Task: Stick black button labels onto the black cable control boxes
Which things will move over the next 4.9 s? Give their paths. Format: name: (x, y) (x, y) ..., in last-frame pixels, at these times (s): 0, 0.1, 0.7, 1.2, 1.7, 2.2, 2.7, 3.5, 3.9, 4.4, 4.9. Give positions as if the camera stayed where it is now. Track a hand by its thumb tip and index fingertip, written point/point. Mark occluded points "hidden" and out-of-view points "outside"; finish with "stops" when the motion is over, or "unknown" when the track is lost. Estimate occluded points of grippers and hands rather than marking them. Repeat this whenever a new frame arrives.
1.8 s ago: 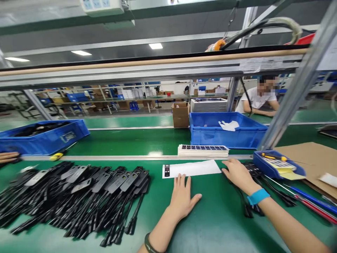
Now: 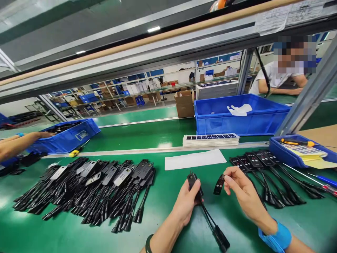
black button label: (219, 185) (221, 185) (217, 192) (217, 193) (221, 187) (218, 194) (219, 194) (218, 195) (211, 192) (209, 189) (212, 174)
black cable control box: (195, 187) (199, 187) (214, 195) (215, 195) (217, 198) (217, 196) (217, 196) (218, 196) (211, 194) (208, 192) (211, 175)
left hand: (201, 179)/(200, 181) (215, 192)/(205, 183) (228, 214)/(216, 188) (227, 210)/(218, 189) (228, 215)/(220, 194) (227, 214)/(218, 191) (228, 209)/(221, 191) (228, 210)/(222, 196) (208, 187)/(214, 189) (212, 190)/(211, 184) (203, 181)/(202, 171)
right hand: (225, 175)/(224, 177) (225, 175)/(225, 178) (217, 183)/(217, 186) (216, 184)/(216, 188) (224, 178)/(224, 181) (217, 184)/(217, 187) (216, 185)/(218, 188) (216, 184)/(218, 185) (209, 194)/(207, 179) (213, 190)/(206, 175) (213, 183)/(208, 168)

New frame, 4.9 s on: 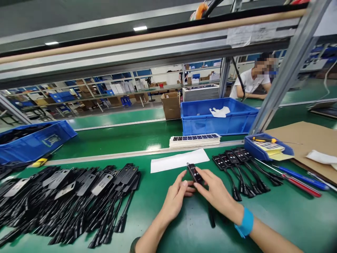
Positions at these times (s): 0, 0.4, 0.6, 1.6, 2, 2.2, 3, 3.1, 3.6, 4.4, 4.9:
black button label: (195, 174) (220, 161) hidden hidden hidden hidden hidden hidden hidden hidden hidden
black cable control box: (195, 174) (220, 161) hidden hidden hidden hidden hidden hidden hidden hidden hidden
white backing strip: (179, 161) (179, 161) (180, 161) (192, 117) stops
full sheet of black labels: (195, 138) (195, 138) (195, 138) (195, 138) (194, 138) (182, 148) (188, 223) (190, 227) (193, 234) (197, 229) (196, 232)
left hand: (187, 181)/(187, 172) (177, 179)/(173, 168) (178, 180)/(173, 169) (176, 177)/(177, 166) (177, 177)/(177, 166) (159, 163)/(165, 160) outside outside outside outside/(162, 246) outside/(166, 242)
right hand: (197, 182)/(193, 168) (227, 163)/(225, 159) (208, 157)/(203, 152) (190, 128)/(191, 131) (192, 141)/(191, 140) (190, 146)/(183, 145) outside outside outside (177, 240)/(176, 249) (187, 239)/(185, 246)

